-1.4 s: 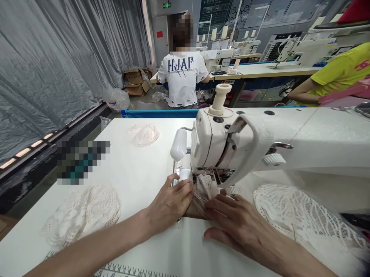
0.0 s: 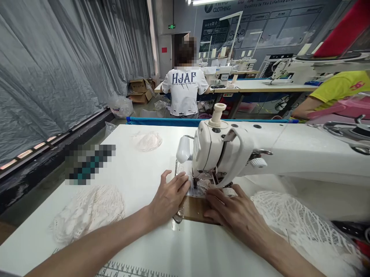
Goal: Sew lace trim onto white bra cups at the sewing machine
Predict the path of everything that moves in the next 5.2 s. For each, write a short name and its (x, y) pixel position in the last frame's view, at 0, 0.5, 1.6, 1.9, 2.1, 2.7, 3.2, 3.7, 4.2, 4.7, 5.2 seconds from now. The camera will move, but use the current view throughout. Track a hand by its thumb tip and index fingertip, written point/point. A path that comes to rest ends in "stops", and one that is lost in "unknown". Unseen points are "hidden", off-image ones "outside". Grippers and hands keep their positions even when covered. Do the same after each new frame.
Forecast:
white lace bra cup with mesh lining: (203, 185) (203, 215) hidden hidden outside outside outside outside outside outside outside
left hand: (180, 188)/(193, 183) (185, 215)/(198, 192) unknown
right hand: (207, 206)/(207, 199) (220, 227)/(221, 233) unknown

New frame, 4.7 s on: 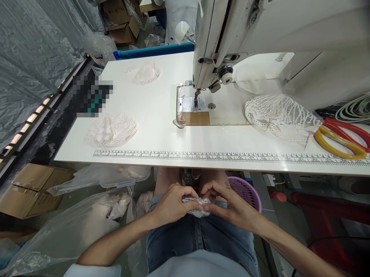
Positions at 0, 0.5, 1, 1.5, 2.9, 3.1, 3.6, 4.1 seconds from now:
white lace bra cup with mesh lining: (198, 206) (198, 207) (198, 207) (198, 207) (198, 206) (204, 203) (188, 192) (179, 128)
left hand: (204, 205)/(199, 205) (204, 206)/(200, 206) (202, 204)/(198, 204) (199, 205)/(195, 204) (206, 202)/(202, 206) (203, 206)/(199, 201) (190, 176)/(186, 181) (195, 112)/(190, 113)
right hand: (205, 205)/(203, 197) (205, 203)/(208, 208) (203, 201)/(204, 198) (201, 208)/(201, 208) (200, 206)/(207, 208) (201, 198)/(211, 206) (195, 181)/(210, 191) (217, 107)/(205, 107)

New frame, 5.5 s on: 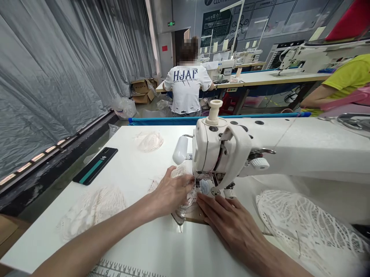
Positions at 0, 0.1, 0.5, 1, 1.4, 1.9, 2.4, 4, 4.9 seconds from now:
white lace bra cup with mesh lining: (180, 187) (181, 186) (176, 182) (178, 182) (178, 180) (179, 180) (172, 254) outside outside
white openwork lace cup pieces: (308, 228) (308, 228) (308, 228) (308, 228) (308, 228) (308, 228) (308, 228) (308, 228) (301, 222)
left hand: (189, 198)/(193, 190) (188, 197)/(193, 189) (187, 195)/(197, 193) (188, 202)/(194, 207) (189, 201)/(193, 208) (185, 174)/(186, 183) (185, 218)/(180, 217) outside unknown
right hand: (210, 210)/(199, 202) (209, 210)/(198, 202) (210, 211)/(199, 203) (208, 216)/(198, 210) (208, 217)/(199, 212) (206, 216)/(197, 205) (191, 253)/(187, 218) unknown

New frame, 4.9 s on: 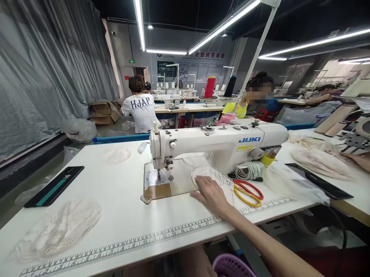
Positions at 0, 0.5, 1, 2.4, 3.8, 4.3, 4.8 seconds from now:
white openwork lace cup pieces: (212, 180) (205, 201) hidden hidden hidden hidden hidden
right hand: (194, 189)/(195, 185) (190, 217)/(191, 211) unknown

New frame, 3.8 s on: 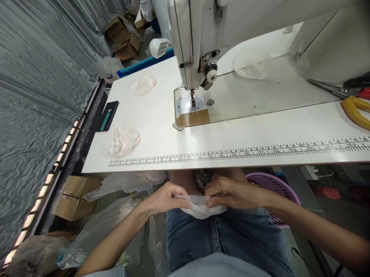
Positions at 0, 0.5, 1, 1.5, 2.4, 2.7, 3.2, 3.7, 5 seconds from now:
white lace bra cup with mesh lining: (201, 206) (200, 207) (205, 211) (205, 212) (210, 210) (207, 208) (206, 208) (202, 209) (203, 203)
left hand: (193, 207)/(192, 207) (193, 211)/(191, 207) (196, 213)/(196, 210) (203, 213)/(199, 212) (205, 214)/(201, 209) (204, 214)/(201, 206) (201, 208)/(201, 206) (201, 205)/(199, 207) (200, 202)/(201, 204)
right hand: (207, 206)/(215, 212) (211, 212)/(215, 211) (217, 217)/(220, 218) (213, 216)/(216, 216) (214, 210)/(220, 213) (212, 210)/(219, 214) (211, 212)/(221, 216) (204, 210)/(212, 213) (204, 212)/(210, 207)

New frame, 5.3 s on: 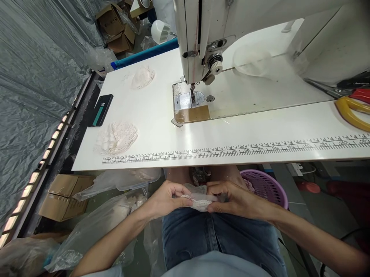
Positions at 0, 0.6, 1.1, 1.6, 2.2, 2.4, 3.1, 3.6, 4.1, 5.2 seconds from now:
white lace bra cup with mesh lining: (200, 199) (201, 209) (200, 207) (199, 208) (203, 211) (198, 205) (186, 199) (179, 183) (190, 200) (194, 211)
left hand: (195, 203)/(193, 202) (199, 213)/(199, 212) (197, 209)/(198, 207) (200, 220)/(199, 212) (190, 215)/(190, 213) (187, 211)/(186, 211) (186, 198)/(180, 199) (179, 172)/(176, 175) (181, 197)/(176, 174) (189, 207)/(193, 209)
right hand: (206, 209)/(215, 211) (204, 210)/(209, 212) (208, 209)/(211, 210) (204, 209)/(207, 211) (217, 212)/(212, 204) (214, 205)/(208, 196) (208, 185)/(203, 182) (184, 188)/(177, 184) (189, 189)/(185, 190) (198, 207)/(198, 207)

